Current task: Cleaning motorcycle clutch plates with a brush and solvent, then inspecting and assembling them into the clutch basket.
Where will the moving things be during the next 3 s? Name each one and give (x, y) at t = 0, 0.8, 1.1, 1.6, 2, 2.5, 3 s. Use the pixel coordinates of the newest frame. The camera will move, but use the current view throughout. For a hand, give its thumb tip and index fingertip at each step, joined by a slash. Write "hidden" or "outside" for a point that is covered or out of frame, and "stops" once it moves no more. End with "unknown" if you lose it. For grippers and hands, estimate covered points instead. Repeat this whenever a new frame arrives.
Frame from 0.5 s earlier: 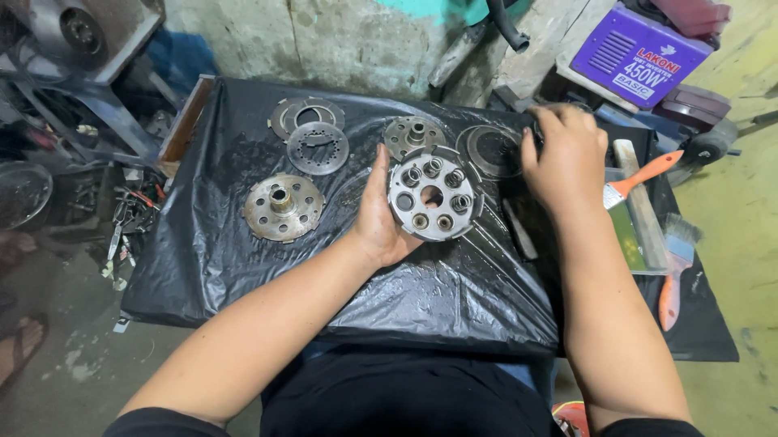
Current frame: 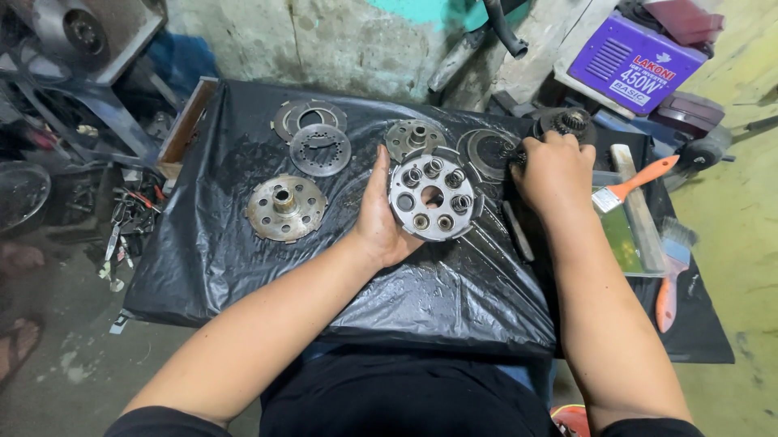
small metal coil spring: (517, 158) (521, 153) (544, 124) (415, 205) (411, 204) stops
right hand: (515, 170)/(527, 151) (517, 153)/(531, 142) (527, 119)/(533, 96) (419, 214)/(419, 201) (419, 208)/(420, 203) (526, 153)/(537, 139) (516, 144)/(521, 135)

